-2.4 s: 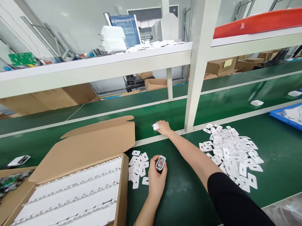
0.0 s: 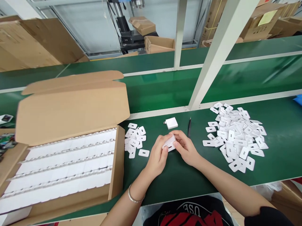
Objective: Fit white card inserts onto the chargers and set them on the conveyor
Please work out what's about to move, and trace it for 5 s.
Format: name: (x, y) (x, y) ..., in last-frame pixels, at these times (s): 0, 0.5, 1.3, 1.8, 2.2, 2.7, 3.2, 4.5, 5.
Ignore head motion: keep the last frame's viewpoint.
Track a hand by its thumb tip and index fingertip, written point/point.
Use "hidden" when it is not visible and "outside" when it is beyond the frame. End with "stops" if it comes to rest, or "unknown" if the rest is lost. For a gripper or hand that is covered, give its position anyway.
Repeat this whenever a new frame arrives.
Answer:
white charger: (169, 143) (168, 141) (170, 142) (168, 142) (168, 140) (174, 145) (175, 146) outside outside
left hand: (166, 145)/(173, 136) (167, 144)/(175, 139) (166, 142)/(174, 139) (167, 144)/(171, 138) (160, 137)/(172, 133) (170, 144)/(171, 129) (170, 144)/(168, 126) (61, 182)/(12, 192) (29, 202)/outside
right hand: (173, 141)/(169, 136) (170, 141)/(167, 138) (169, 140)/(167, 140) (169, 143)/(166, 137) (169, 148)/(167, 132) (167, 153)/(166, 137) (167, 157)/(164, 140) (192, 125)/(194, 120) unknown

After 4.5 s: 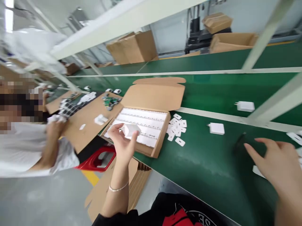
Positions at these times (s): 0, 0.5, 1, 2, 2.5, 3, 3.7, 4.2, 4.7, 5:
white charger: (131, 131) (109, 137) (112, 138) (118, 141) stops
white charger: (217, 129) (217, 129) (217, 129) (221, 146) (218, 147) (216, 146) (216, 146) (213, 143) (208, 133) (210, 135)
white charger: hidden hidden (197, 99) (197, 99) (197, 99) (197, 99) (197, 99) (197, 99) outside (261, 135)
white slotted card insert: hidden hidden (260, 153) (256, 140) (236, 145) (215, 149) (214, 148) (212, 144) (208, 134) (210, 136)
left hand: (137, 132)/(123, 126) (117, 137)/(109, 134) (173, 130)/(169, 119) (217, 152)/(222, 139) (216, 151)/(219, 141) (216, 150)/(220, 143) (213, 146)/(222, 143) (208, 138)/(215, 141) (203, 130)/(211, 132) (213, 138)/(215, 135)

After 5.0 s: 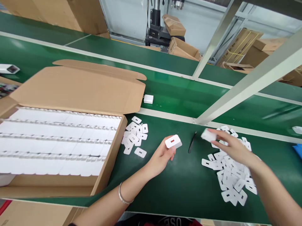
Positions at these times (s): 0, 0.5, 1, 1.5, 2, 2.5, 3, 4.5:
white charger: (174, 143) (176, 147) (179, 151) (119, 148) outside (3, 174) (12, 193) (12, 193)
white charger: (209, 136) (178, 132) (178, 132) (178, 132) (178, 132) (178, 132) (178, 132) (174, 153)
white slotted card insert: (173, 141) (176, 148) hidden hidden hidden hidden hidden hidden
white slotted card insert: hidden hidden hidden hidden (197, 147) (197, 147) (197, 149) (178, 150)
left hand: (176, 145)/(177, 138) (172, 146)/(180, 141) (171, 143)/(178, 135) (114, 148)/(114, 139) outside (31, 168)/outside (165, 143)/(161, 134) (177, 148)/(177, 146)
right hand: (211, 139)/(206, 130) (185, 138)/(176, 139) (185, 154)/(175, 141) (193, 138)/(198, 139) (194, 140)/(195, 139) (196, 145)/(196, 141) (197, 149)/(200, 149) (185, 156)/(176, 155)

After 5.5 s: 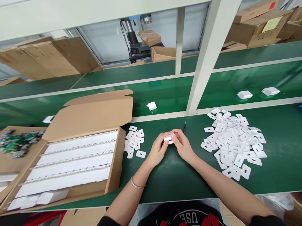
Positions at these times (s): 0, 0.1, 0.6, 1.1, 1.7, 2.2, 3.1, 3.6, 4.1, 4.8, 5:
white charger: (169, 139) (168, 138) (177, 131) (179, 129) (168, 140) (168, 141) (170, 140) (161, 136) (129, 155) (80, 184) (64, 193)
white charger: (151, 106) (151, 106) (169, 105) (172, 120) (169, 125) stops
white slotted card insert: (170, 140) (169, 140) (179, 132) (182, 130) (169, 144) (169, 147) (170, 144) hidden hidden hidden hidden
left hand: (168, 139)/(173, 134) (167, 139)/(172, 135) (169, 112)/(166, 105) (171, 121)/(170, 115) (165, 141)/(172, 138) (163, 144)/(171, 139) (159, 138)/(164, 129) (157, 133)/(160, 129) unknown
right hand: (172, 134)/(170, 134) (172, 134)/(168, 135) (185, 128)/(177, 128) (188, 127)/(180, 126) (171, 141)/(168, 137) (170, 145)/(169, 136) (169, 143)/(169, 135) (189, 124)/(196, 119) (191, 128)/(191, 123) (195, 126)/(194, 121) (194, 127)/(194, 124)

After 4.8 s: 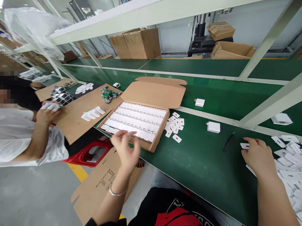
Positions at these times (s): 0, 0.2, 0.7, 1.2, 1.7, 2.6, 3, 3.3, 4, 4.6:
white charger: (134, 138) (125, 138) stops
white charger: (214, 127) (214, 127) (219, 131) (215, 140) (217, 143) (215, 135) (218, 141) (216, 139) (218, 143) (219, 143)
white charger: (200, 102) (200, 102) (200, 102) (200, 102) (200, 102) (294, 122) (255, 143) (258, 146) stops
white slotted card insert: (245, 146) (243, 143) (248, 141) (223, 140) (219, 144) (219, 142) (219, 141) (216, 139) (218, 143) (218, 145)
left hand: (136, 137)/(137, 132) (192, 144)/(197, 139) (224, 135)/(224, 128) (216, 130)/(219, 141) (222, 145)/(221, 143) (214, 129)/(220, 132) (217, 138)/(222, 139) (214, 134)/(220, 137) (219, 138)/(224, 142) (217, 138)/(223, 142)
right hand: (245, 145)/(244, 139) (244, 145)/(243, 141) (247, 141)/(249, 142) (223, 143)/(221, 137) (219, 146)/(217, 140) (281, 124)/(285, 121) (245, 142)/(246, 138) (222, 136)/(214, 137) (223, 139)/(218, 140) (224, 142)/(219, 139)

